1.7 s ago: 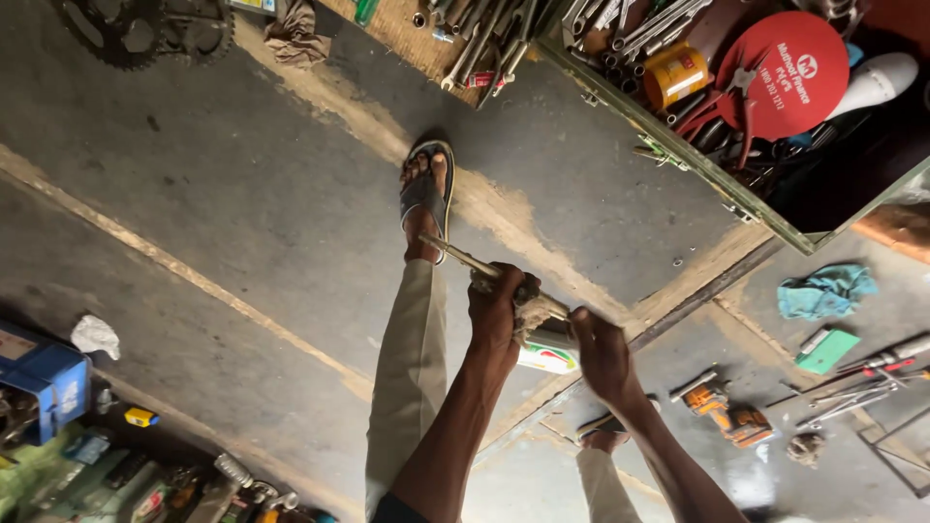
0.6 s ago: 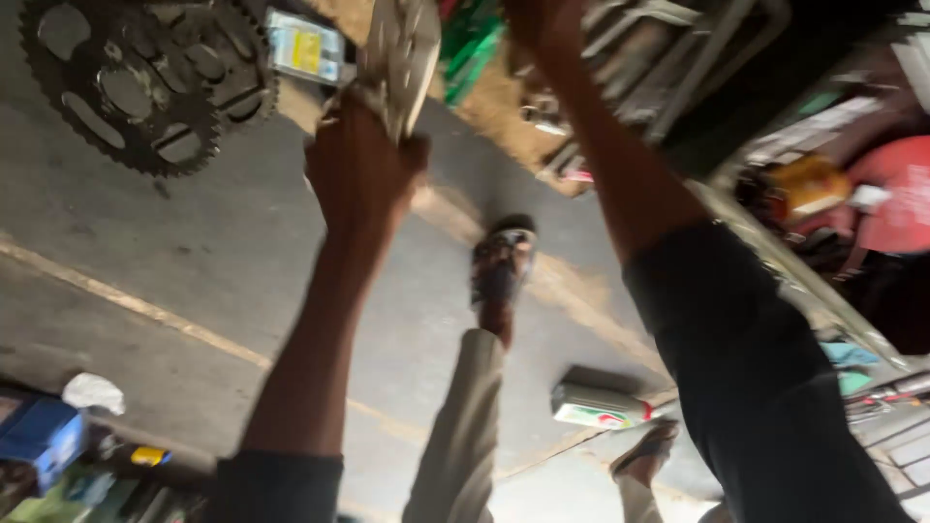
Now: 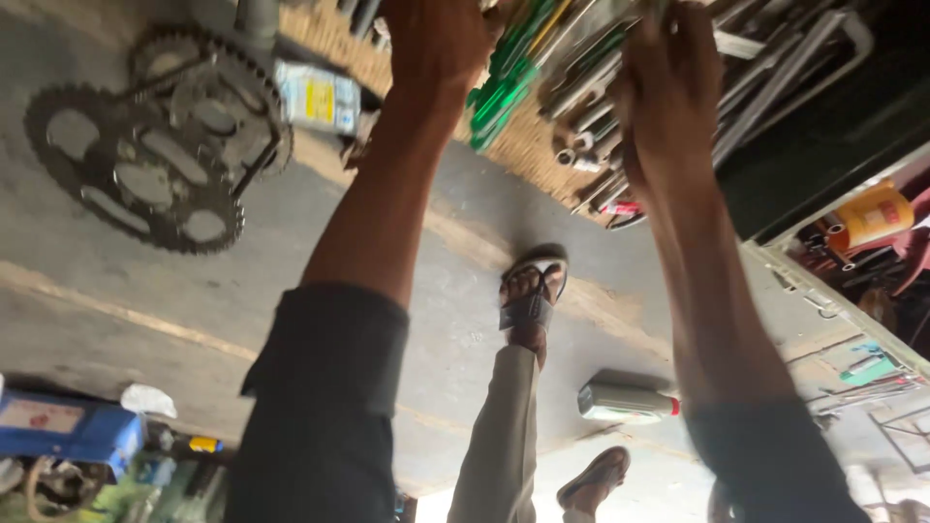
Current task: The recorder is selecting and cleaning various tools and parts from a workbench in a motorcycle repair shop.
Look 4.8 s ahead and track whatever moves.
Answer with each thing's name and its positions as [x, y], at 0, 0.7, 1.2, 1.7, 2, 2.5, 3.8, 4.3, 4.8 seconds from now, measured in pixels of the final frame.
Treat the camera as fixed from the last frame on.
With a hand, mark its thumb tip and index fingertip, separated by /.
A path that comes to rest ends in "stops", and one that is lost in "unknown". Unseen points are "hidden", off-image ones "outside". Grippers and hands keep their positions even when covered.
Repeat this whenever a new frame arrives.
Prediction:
beige cleaning rag: [420, 85] [484, 7] [484, 69] [478, 145] [472, 228] [720, 501] outside outside outside
left hand: [501, 17]/outside [490, 21]/outside [488, 18]/[472, 26] unknown
right hand: [642, 38]/[639, 49] [676, 107]/[662, 109] [530, 41]/[562, 11] [519, 120]/[570, 63] [539, 306]/[560, 261] outside/[766, 499] outside outside outside

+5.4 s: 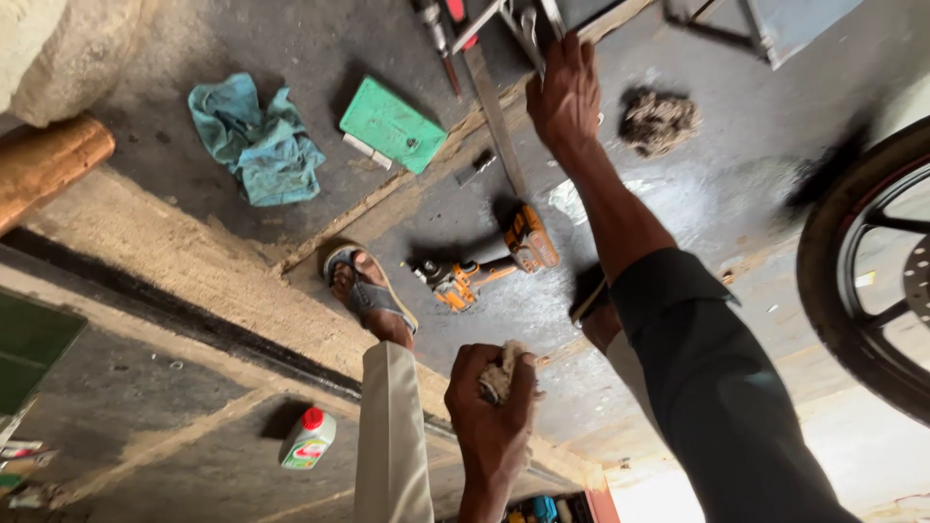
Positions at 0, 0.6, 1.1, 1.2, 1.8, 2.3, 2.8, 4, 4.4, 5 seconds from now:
beige cleaning rag: [503, 375] [495, 367] [480, 358] [475, 354] [461, 356] [385, 359] [364, 358] outside outside outside
bunch of steel ring spanners: [538, 32] [571, 46] [537, 35] [524, 29] [572, 58] [641, 41] [652, 58] outside [282, 465] outside
flat file with red and black handle: [480, 73] [480, 73] [480, 73] [480, 73] [565, 52] [626, 40] [641, 57] [275, 433] [339, 363] outside
T-handle socket wrench: hidden hidden hidden hidden hidden [673, 50] [686, 53] outside [274, 522] outside
thin steel spanner: hidden hidden hidden hidden hidden hidden hidden outside outside [28, 471]
left hand: [532, 359]/[523, 370] [521, 352]/[512, 363] [504, 356]/[491, 353] [497, 355]/[484, 349] [481, 356]/[472, 344] [408, 350]/[393, 341] [378, 345]/[364, 341] outside outside [34, 472]/[35, 468]
right hand: [546, 74]/[556, 41] [562, 40]/[572, 31] [494, 34]/outside [499, 65]/[522, 35] [566, 94]/[579, 79] [626, 45]/[621, 35] [644, 51]/[620, 41] outside [288, 438]/[319, 442] outside

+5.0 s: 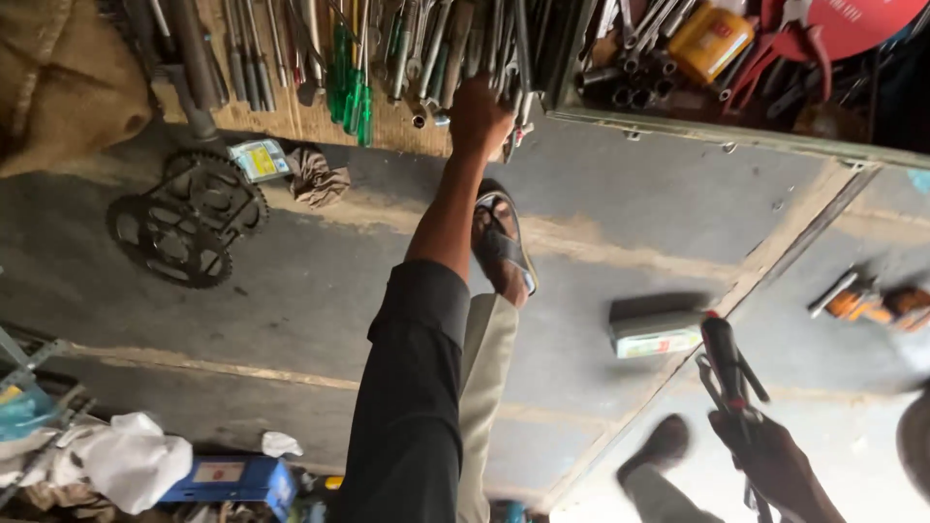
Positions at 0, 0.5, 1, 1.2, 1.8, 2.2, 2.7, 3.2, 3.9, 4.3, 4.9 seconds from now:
beige cleaning rag: [571, 411] [495, 378] [340, 338] [277, 326] [279, 261] [361, 283] [427, 317] [436, 324] [420, 311] [372, 286] [409, 253]
bunch of steel ring spanners: [719, 400] [544, 283] [379, 254] [351, 234] [361, 318] [415, 326] [468, 324] [516, 228] [709, 86] [755, 15] [805, 31]
flat file with red and black handle: [735, 400] [530, 278] [279, 222] [213, 195] [250, 104] [267, 167] [348, 174] [343, 211] [305, 220] [231, 168] [264, 35]
T-handle socket wrench: [748, 429] [611, 346] [383, 209] [364, 200] [353, 273] [382, 265] [441, 278] [459, 296] [453, 303] [400, 277] [462, 254]
left hand: [507, 98]/[494, 92] [517, 370]/[515, 324] [355, 290]/[347, 277] [302, 267]/[288, 244] [324, 216]/[332, 211] [381, 236]/[383, 242] [452, 252]/[448, 248] [456, 261]/[451, 257] [400, 238]/[410, 265] [358, 205]/[365, 234] [426, 138]/[422, 170]
right hand: [714, 421]/[723, 432] [526, 309]/[527, 274] [367, 216]/[353, 201] [342, 194]/[336, 176] [338, 268]/[339, 272] [403, 275]/[389, 294] [496, 285]/[484, 263] [530, 217]/[524, 215] [711, 135]/[695, 134] [763, 53]/[753, 45] [810, 52]/[801, 48]

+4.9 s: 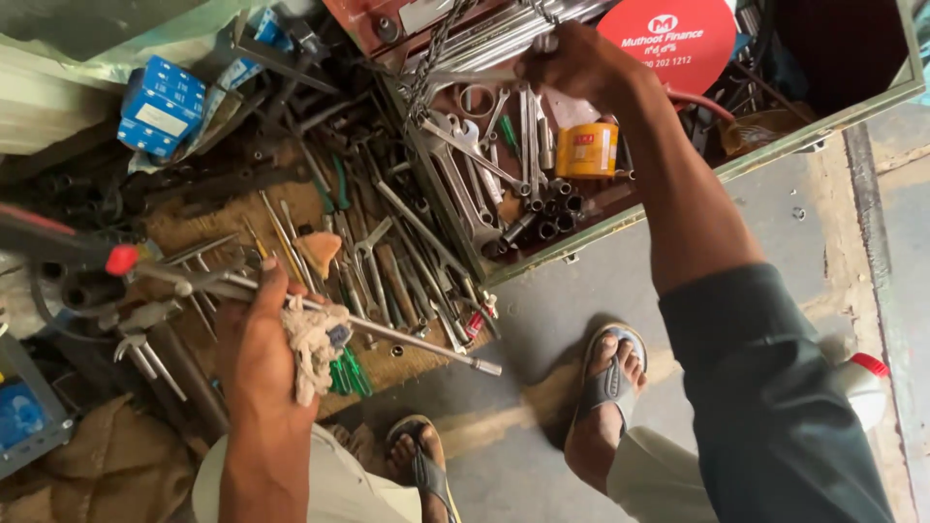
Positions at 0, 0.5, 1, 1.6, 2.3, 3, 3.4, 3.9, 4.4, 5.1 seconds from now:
beige cleaning rag: [312, 341] [336, 265] [331, 237] [362, 206] [368, 197] [403, 184] [418, 183] [383, 202] [366, 221] [291, 251]
bunch of steel ring spanners: [516, 61] outside outside [590, 63] [553, 100] [587, 44] [685, 41] [631, 11] outside [546, 17]
flat file with red and black handle: [124, 260] [157, 161] [158, 134] [206, 81] [215, 68] [264, 43] [276, 28] [225, 65] [203, 98] [83, 150]
T-handle socket wrench: [356, 323] [383, 259] [383, 234] [401, 207] [402, 197] [436, 189] [449, 190] [415, 204] [400, 220] [333, 260]
left hand: [271, 265]/[286, 285] [302, 187]/[323, 210] [300, 161]/[316, 185] [336, 125]/[345, 147] [341, 118]/[341, 131] [381, 100]/[379, 121] [399, 97]/[394, 115] [356, 121]/[351, 138] [331, 140]/[335, 158] [221, 175]/[250, 199]
right hand: [528, 67]/[528, 68] outside outside/[590, 2] [586, 28]/[581, 22] [546, 85]/[563, 75] [581, 83]/[589, 61] [663, 57]/[654, 50] [619, 10]/[595, 10] outside [606, 23]/[591, 43]

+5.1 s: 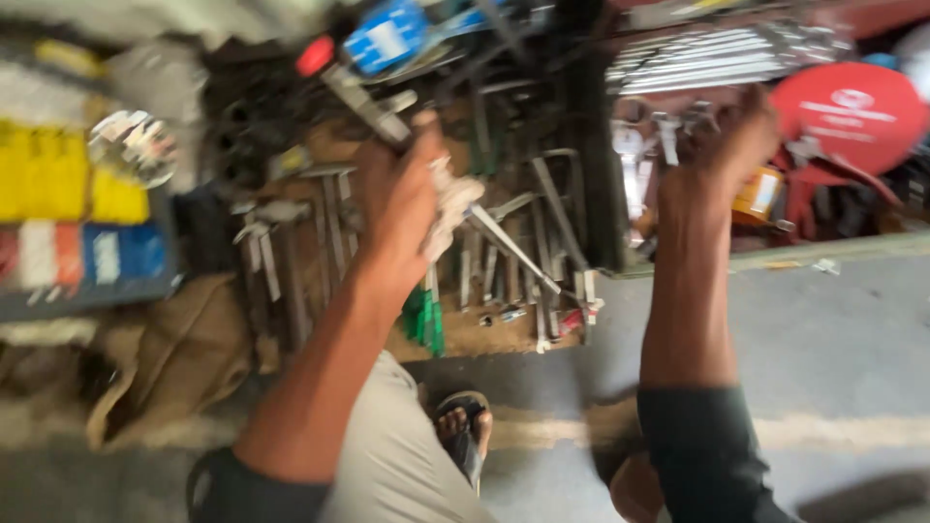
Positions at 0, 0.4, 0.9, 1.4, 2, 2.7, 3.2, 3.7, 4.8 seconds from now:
beige cleaning rag: [450, 206] hidden hidden hidden hidden [247, 365] [301, 339] hidden hidden
flat file with red and black handle: [320, 58] [328, 209] [335, 331] [319, 363] [271, 398] [356, 385] [427, 351] [475, 333] [333, 317]
T-handle socket wrench: [487, 225] [359, 247] [226, 269] [301, 287] [257, 317] [254, 302] [253, 287] [266, 280] [270, 286]
right hand: [762, 87]/[739, 101] [426, 222]/[399, 158] [337, 316]/[346, 311] [328, 386]/[323, 384] [283, 425]/[278, 399] [388, 389]/[389, 392] [463, 356]/[468, 364] [503, 347]/[496, 350] [336, 333]/[334, 303]

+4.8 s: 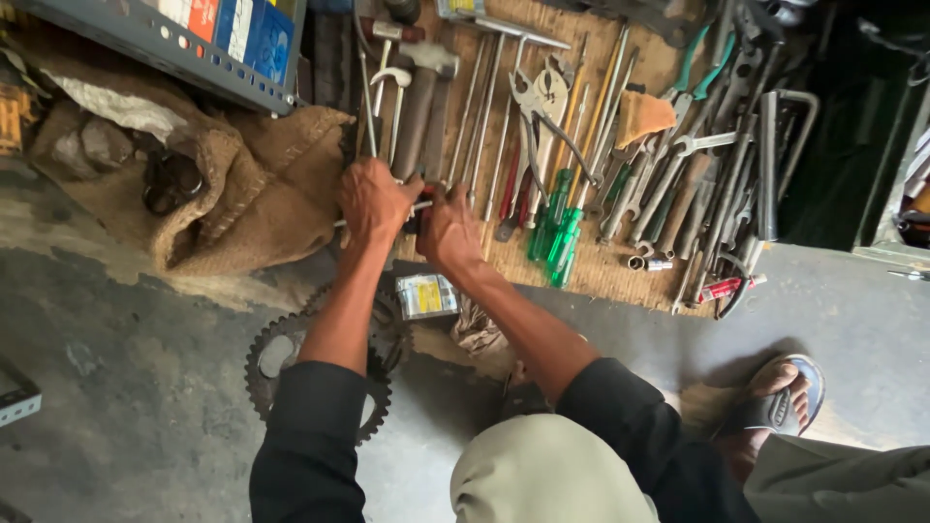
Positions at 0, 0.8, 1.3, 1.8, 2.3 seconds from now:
beige cleaning rag: hidden hidden hidden [481, 309] [506, 238]
silver locking pliers: [542, 106] [542, 106] [542, 106] [542, 106] [568, 144]
flat file with red and black handle: [430, 196] [439, 215] stops
T-handle socket wrench: [372, 145] [438, 167] [504, 132] [498, 144] [475, 136]
left hand: [421, 175]/[388, 181] [369, 196]/[422, 134] [469, 231]/[463, 229] [473, 268]/[467, 263] [506, 197]/[499, 179]
right hand: [429, 213]/[430, 183] [463, 182]/[445, 165] [496, 151]/[505, 142] [482, 194]/[497, 151] [540, 184]/[552, 182]

